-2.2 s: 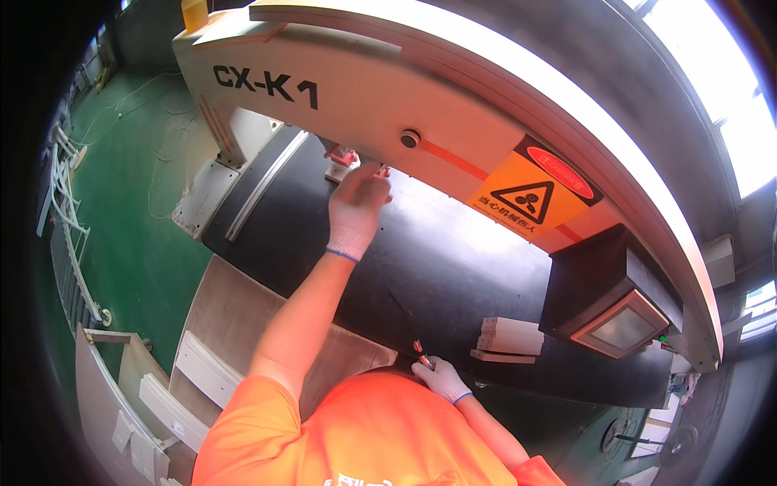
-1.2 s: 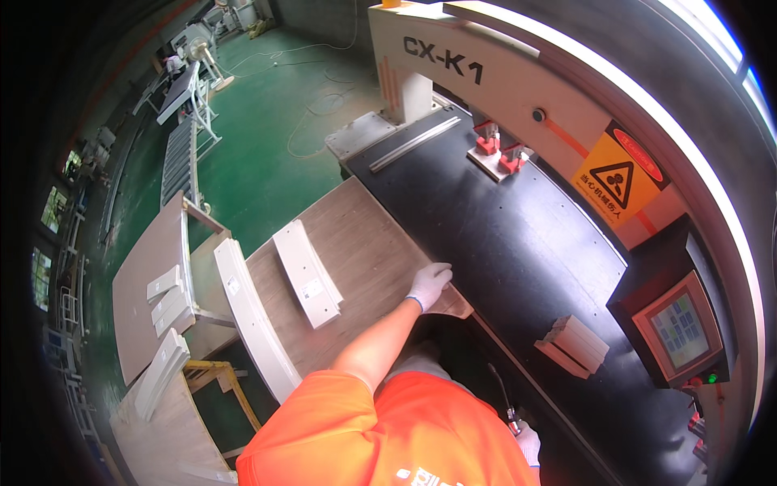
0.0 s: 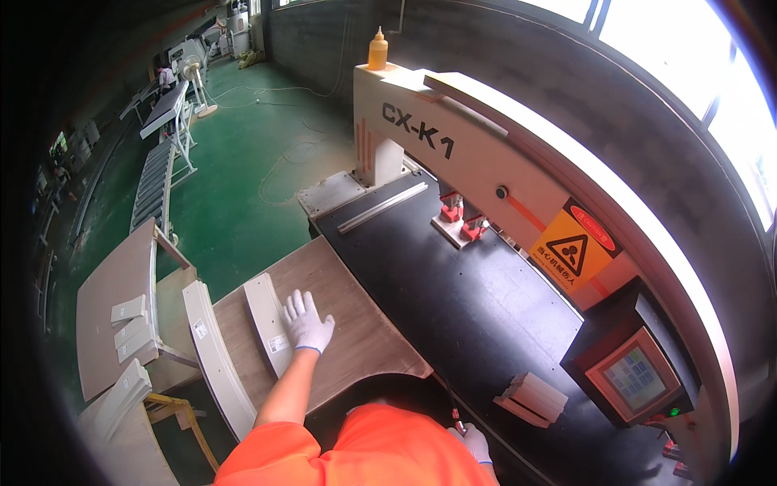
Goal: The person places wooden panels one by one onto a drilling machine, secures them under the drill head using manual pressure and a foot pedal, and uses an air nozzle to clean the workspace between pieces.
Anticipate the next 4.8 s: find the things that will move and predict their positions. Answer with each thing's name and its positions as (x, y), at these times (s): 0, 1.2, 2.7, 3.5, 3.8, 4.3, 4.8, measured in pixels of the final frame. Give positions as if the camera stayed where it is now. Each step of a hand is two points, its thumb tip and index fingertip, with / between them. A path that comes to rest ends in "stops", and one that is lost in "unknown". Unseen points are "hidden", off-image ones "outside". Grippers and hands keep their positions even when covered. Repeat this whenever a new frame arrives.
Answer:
air blow gun with black nozzle: (455, 414) (479, 380) (463, 398) (477, 422) (474, 421) (475, 390) (463, 356)
short drilled wooden panel: (459, 234) (459, 234) (459, 234) hidden hidden (466, 247) (419, 276)
short drilled wooden panel: (444, 222) (444, 222) (444, 222) hidden hidden (463, 265) (446, 276)
left hand: (328, 319)/(304, 292) (391, 317)/(385, 298) (419, 301)/(404, 272) (468, 251)/(451, 228) (466, 249)/(449, 227) (433, 273)/(450, 246) (402, 295)/(409, 278)
right hand: (450, 429)/(459, 432) (467, 386)/(464, 398) (452, 406)/(456, 419) (461, 428)/(462, 442) (459, 426)/(461, 441) (462, 398)/(463, 411) (456, 367)/(464, 377)

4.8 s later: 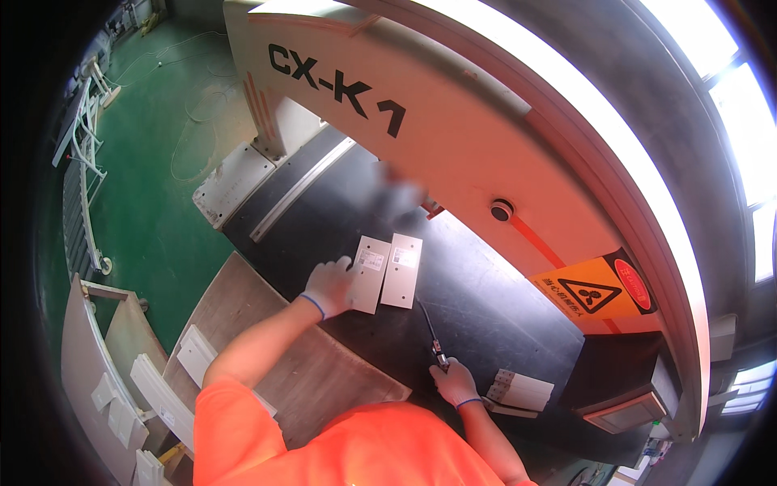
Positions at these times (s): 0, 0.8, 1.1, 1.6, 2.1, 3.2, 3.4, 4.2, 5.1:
air blow gun with black nozzle: (437, 350) (443, 275) (442, 275) (465, 334) (456, 322) (448, 434) (440, 431) (425, 441) (459, 396)
short drilled wooden panel: (368, 275) (395, 197) (395, 196) (386, 191) stops
short drilled wooden panel: (402, 271) (412, 209) stops
left hand: (351, 301)/(355, 276) (392, 217)/(399, 203) (393, 210)/(401, 195) (365, 242)/(346, 220) (360, 279)/(351, 257) (361, 282)/(359, 262) stops
right hand: (433, 367)/(442, 372) (434, 293)/(440, 298) (432, 289)/(438, 295) (454, 348)/(440, 356) (461, 328)/(426, 340) (444, 450)/(460, 439) (439, 450)/(460, 437) (424, 460)/(442, 446) (450, 407)/(457, 413)

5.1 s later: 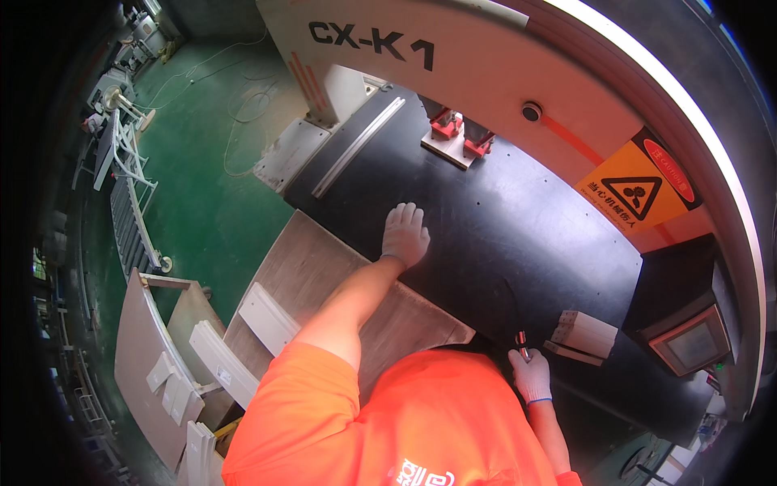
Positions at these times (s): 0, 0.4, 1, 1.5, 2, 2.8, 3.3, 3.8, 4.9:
air blow gun with black nozzle: (522, 341) (509, 357) (507, 353) (502, 352) (521, 349) (520, 366) (511, 351) (512, 329) (503, 322)
short drilled wooden panel: (437, 141) (437, 141) (437, 141) (437, 141) (437, 141) hidden hidden (485, 227) (521, 304)
short drilled wooden panel: (459, 153) (459, 153) (459, 153) (459, 153) (459, 153) hidden hidden (499, 252) (521, 310)
left hand: (423, 230)/(420, 211) (422, 230)/(418, 210) (422, 230)/(419, 211) (422, 231)/(419, 212) (449, 201)/(422, 173) (470, 163)/(439, 139) (468, 162)/(441, 142) (470, 276)/(454, 233) (490, 329)/(490, 310)
right hand: (513, 354)/(520, 362) (500, 365)/(504, 377) (499, 362)/(503, 370) (492, 361)/(499, 366) (507, 360)/(512, 366) (510, 375)/(514, 382) (503, 361)/(505, 370) (503, 339)/(497, 353) (497, 338)/(491, 344)

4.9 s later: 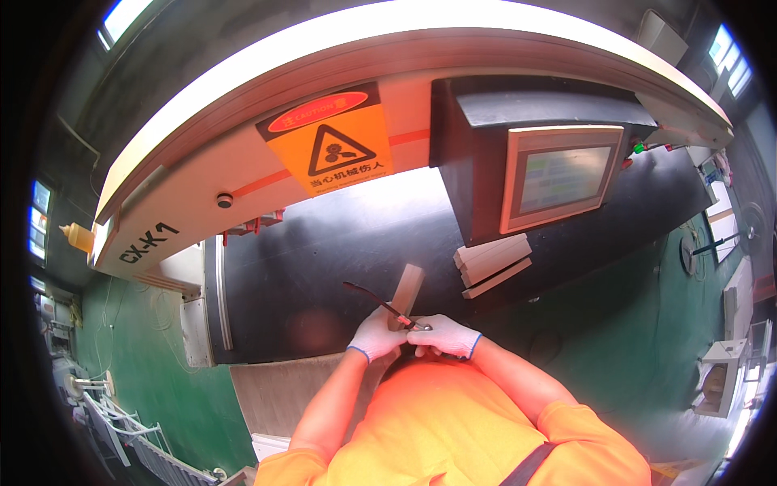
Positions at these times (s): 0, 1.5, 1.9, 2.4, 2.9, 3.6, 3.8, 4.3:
air blow gun with black nozzle: (402, 320) (611, 247) (502, 321) (461, 305) (427, 288) (405, 249) (410, 236) (338, 259)
long drilled wooden panel: (271, 447) (271, 447) (271, 447) (283, 441) (353, 273) (351, 245) (355, 239) (295, 269)
long drilled wooden panel: hidden hidden hidden (276, 454) (304, 310) (384, 246) (390, 249) (309, 255)
stack of short wooden panels: (494, 264) (573, 222) (578, 231) stops
left hand: (407, 330)/(397, 314) (521, 250)/(513, 247) (372, 375)/(347, 380) (323, 433)/(295, 454) (340, 331)/(304, 330) (408, 285)/(376, 263) (402, 309)/(370, 274) (324, 303)/(314, 292)
right hand: (408, 336)/(413, 342) (599, 258)/(599, 263) (510, 325)/(508, 323) (469, 319)/(469, 317) (435, 302)/(443, 304) (399, 272)/(404, 270) (405, 259)/(407, 257) (340, 280)/(336, 264)

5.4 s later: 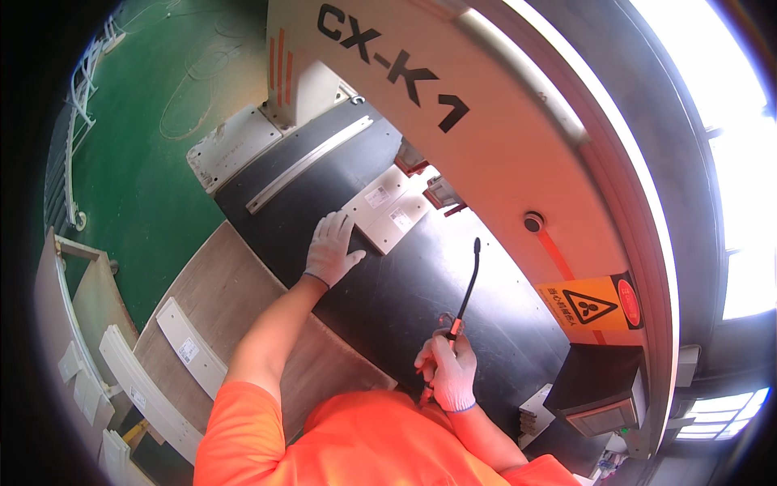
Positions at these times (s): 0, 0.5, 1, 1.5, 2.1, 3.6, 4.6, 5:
air blow gun with black nozzle: (456, 326) (479, 320) (456, 337) (470, 407) (416, 430) (376, 440) (402, 432) (405, 444)
left hand: (361, 254)/(350, 214) (363, 241)/(340, 210) (365, 240)/(342, 210) (363, 238)/(340, 211) (369, 256)/(354, 230) (388, 264)/(370, 249) (386, 262)/(368, 228) (383, 242)/(356, 189)
right hand: (437, 335)/(433, 338) (459, 330)/(447, 331) (440, 352)/(440, 345) (457, 412)/(453, 416) (401, 442)/(398, 440) (368, 442)/(359, 445) (397, 438)/(399, 442) (397, 448)/(398, 452)

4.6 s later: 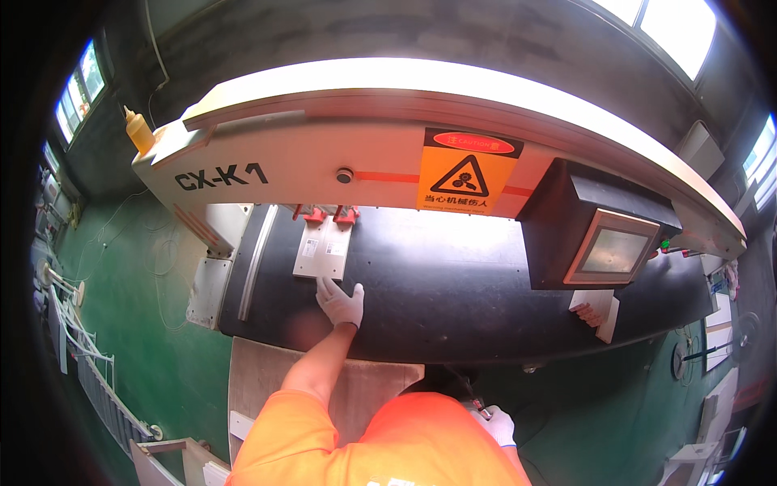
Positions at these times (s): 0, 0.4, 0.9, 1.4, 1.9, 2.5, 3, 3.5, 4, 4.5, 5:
air blow gun with black nozzle: (478, 406) (492, 414) (474, 403) (483, 413) (468, 389) (464, 395) (463, 395) (464, 396) (463, 397) (481, 327) (471, 309)
long drilled wooden panel: (311, 247) (311, 250) (304, 245) (328, 244) (338, 323) (338, 324) (338, 323) (338, 324) (338, 323) (391, 324) (393, 324)
long drilled wooden panel: (334, 249) (335, 251) (329, 248) (352, 248) (353, 289) (353, 291) (354, 289) (354, 289) (354, 289) (384, 289) (384, 289)
left hand: (358, 286)/(325, 274) (344, 274)/(300, 256) (329, 279)/(305, 252) (343, 286)/(314, 250) (318, 286)/(334, 261) (320, 290)/(333, 267) (322, 296)/(340, 270) (322, 297)/(339, 271) (321, 303)/(346, 275) (387, 340)/(403, 300) (396, 343)/(409, 300)
right hand: (475, 413)/(486, 415) (484, 422)/(494, 425) (470, 408)/(480, 407) (479, 418)/(488, 422) (464, 398)/(476, 400) (461, 404)/(472, 404) (461, 403)/(470, 401) (461, 404)/(470, 401) (461, 405)/(471, 403) (493, 341)/(500, 339) (491, 325)/(493, 314)

